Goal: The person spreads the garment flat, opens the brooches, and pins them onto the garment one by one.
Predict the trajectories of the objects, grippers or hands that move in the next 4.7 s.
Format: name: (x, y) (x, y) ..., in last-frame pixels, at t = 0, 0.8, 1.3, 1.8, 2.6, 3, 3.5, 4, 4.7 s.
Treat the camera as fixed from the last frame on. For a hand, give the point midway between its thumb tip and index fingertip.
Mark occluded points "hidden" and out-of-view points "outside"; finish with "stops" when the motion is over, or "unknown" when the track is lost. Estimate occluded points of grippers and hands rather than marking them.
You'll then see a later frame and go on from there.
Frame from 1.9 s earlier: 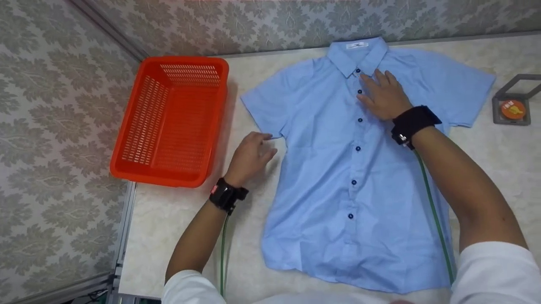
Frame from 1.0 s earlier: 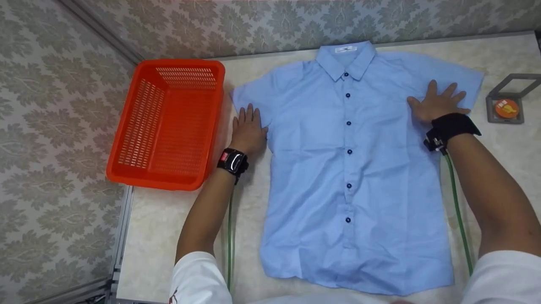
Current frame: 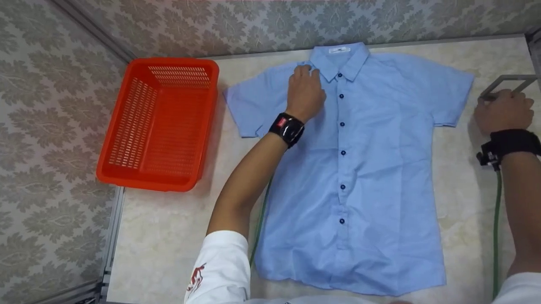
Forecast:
round orange brooch: (495, 109) (492, 107) hidden hidden (454, 90) (424, 87) (407, 87) (410, 86) (406, 83)
left hand: (315, 81) (375, 86) stops
right hand: (490, 98) (482, 108) (493, 107) (492, 103) (449, 87) (419, 85) (402, 85) (406, 79) (396, 80)

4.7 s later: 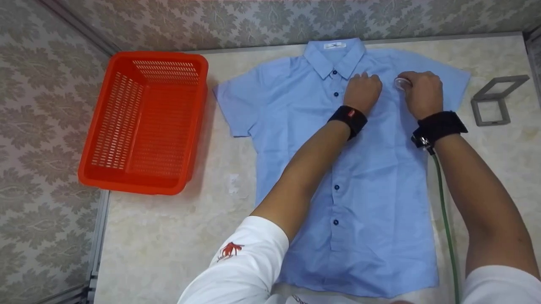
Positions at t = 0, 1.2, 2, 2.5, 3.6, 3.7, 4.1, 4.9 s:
round orange brooch: (402, 83) (390, 80) stops
right hand: (392, 78) (380, 75) (379, 77) (380, 77) (383, 81) (383, 82) (380, 85) (380, 79)

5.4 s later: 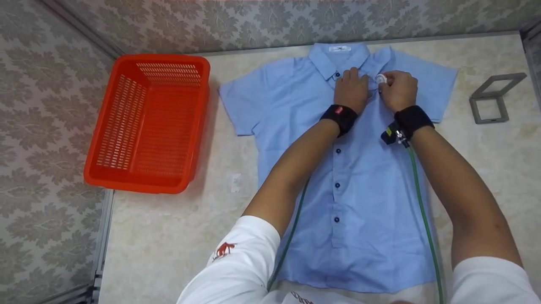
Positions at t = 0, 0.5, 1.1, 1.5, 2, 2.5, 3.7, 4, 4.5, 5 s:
left hand: (361, 83) (359, 88) (359, 88) (358, 89) (358, 88) (357, 87) (313, 97) (271, 109) (260, 107) (279, 139)
right hand: (377, 77) (371, 78) (370, 79) (370, 80) (370, 81) (369, 81) (378, 90) (389, 100) (394, 103) (384, 136)

